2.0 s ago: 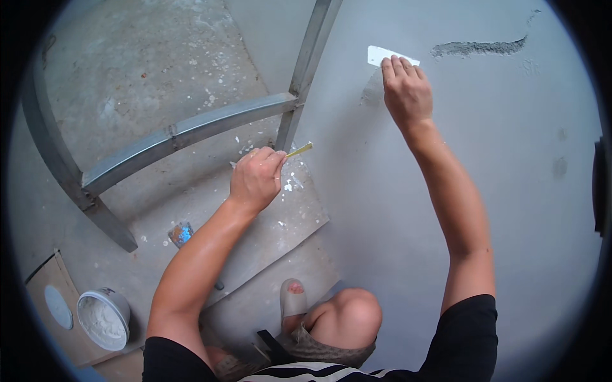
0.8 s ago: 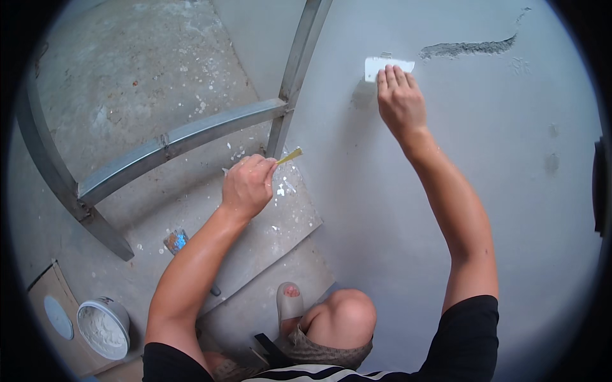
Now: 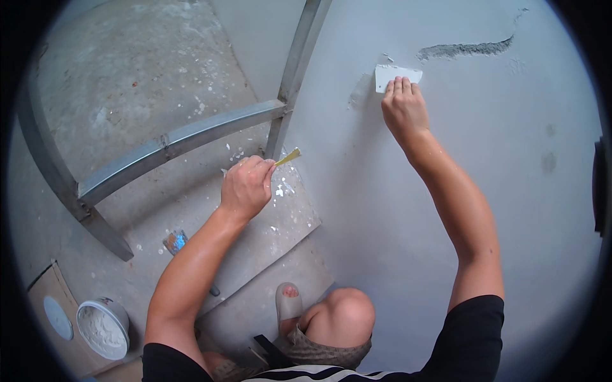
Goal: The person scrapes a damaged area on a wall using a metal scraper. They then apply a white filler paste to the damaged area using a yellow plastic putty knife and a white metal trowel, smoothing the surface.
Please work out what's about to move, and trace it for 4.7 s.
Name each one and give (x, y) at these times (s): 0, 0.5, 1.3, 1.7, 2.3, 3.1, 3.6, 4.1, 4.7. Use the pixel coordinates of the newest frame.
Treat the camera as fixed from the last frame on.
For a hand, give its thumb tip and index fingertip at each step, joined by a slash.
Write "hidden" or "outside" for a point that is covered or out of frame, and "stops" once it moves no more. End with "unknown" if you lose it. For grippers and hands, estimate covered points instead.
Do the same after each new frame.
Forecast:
yellow plastic putty knife: (286, 159) (291, 157) (299, 154) (291, 148) (282, 155) (285, 156) (287, 154) (298, 160) (287, 154)
white metal scraper: (397, 78) (392, 85) (338, 132) (317, 152) (348, 119) (379, 77) (361, 102) (332, 138) (316, 157)
right hand: (392, 96)/(394, 80) (389, 99)/(390, 85) (343, 142)/(343, 141) (318, 164)/(319, 157) (361, 126)/(356, 125) (377, 89)/(383, 76) (367, 112)/(368, 113) (337, 150)/(331, 145) (330, 161)/(322, 159)

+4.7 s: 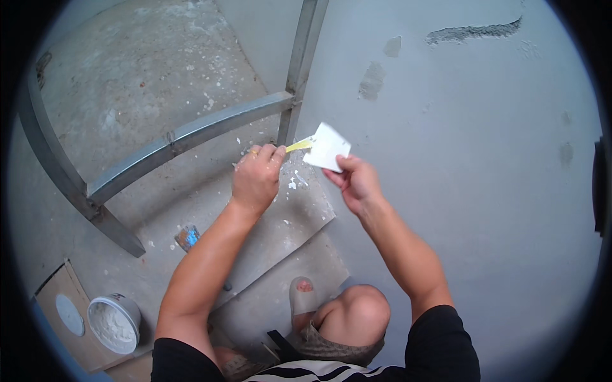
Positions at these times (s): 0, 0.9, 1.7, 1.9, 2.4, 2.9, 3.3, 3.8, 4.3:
white metal scraper: (328, 148) (379, 84) (371, 89) (376, 95) (356, 121) (338, 142) (330, 158) (325, 177) (326, 161)
left hand: (276, 158)/(283, 149) (282, 160)/(282, 157) (283, 161)/(283, 157) (281, 159)/(280, 156) (280, 158)/(279, 156) (290, 163)/(293, 168) (277, 150)/(278, 142) (275, 148)/(277, 142) (279, 167)/(289, 157)
right hand: (341, 152)/(334, 150) (377, 102)/(378, 86) (369, 108)/(369, 89) (376, 117)/(376, 97) (367, 137)/(367, 128) (340, 155)/(335, 152) (341, 168)/(335, 163) (338, 180)/(330, 177) (336, 167)/(328, 166)

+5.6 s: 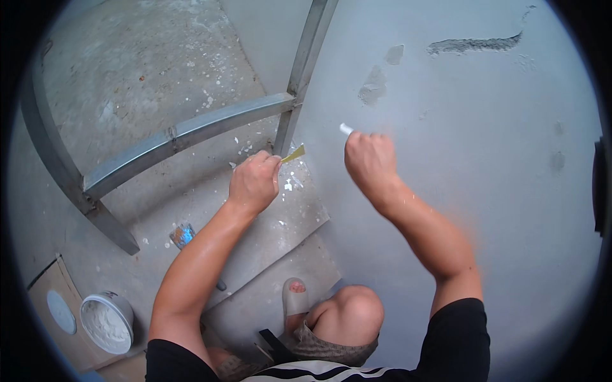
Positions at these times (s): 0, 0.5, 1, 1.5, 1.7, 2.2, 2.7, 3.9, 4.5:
yellow plastic putty knife: (293, 156) (303, 157) (296, 145) (292, 149) (288, 150) (295, 149) (294, 149) (313, 143) (291, 137)
white metal scraper: (349, 131) (339, 137) (310, 172) (327, 152) (353, 133) (441, 48) (438, 59) (374, 106) (328, 162)
left hand: (278, 165)/(278, 162) (289, 165)/(291, 170) (282, 155)/(285, 160) (268, 159)/(277, 147) (271, 159)/(276, 151) (280, 158)/(281, 153) (279, 158)/(279, 153) (294, 156)/(295, 157) (275, 151)/(276, 147)
right hand: (357, 145)/(355, 147) (344, 149)/(340, 147) (322, 173)/(318, 169) (339, 161)/(329, 156) (368, 142)/(360, 138) (444, 65)/(443, 50) (437, 76)/(437, 59) (383, 120)/(378, 116) (337, 170)/(331, 167)

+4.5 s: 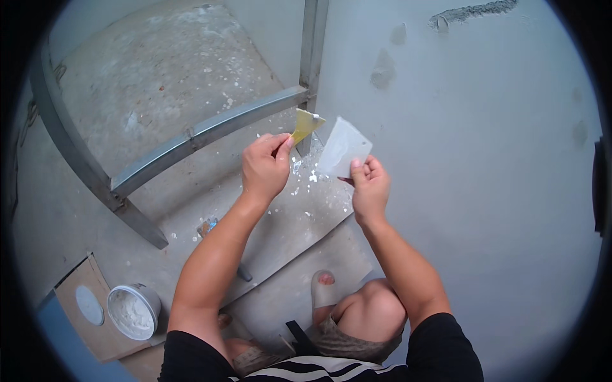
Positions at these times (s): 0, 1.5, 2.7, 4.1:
yellow plastic putty knife: (304, 127) (283, 176) (279, 174) (273, 163)
white metal scraper: (343, 149) (308, 177) (310, 171) (293, 185)
left hand: (290, 142)/(290, 139) (272, 179)/(271, 179) (268, 177)/(266, 178) (264, 167)/(266, 172)
right hand: (353, 156)/(348, 154) (322, 178)/(320, 174) (320, 175)/(320, 172) (315, 191)/(308, 186)

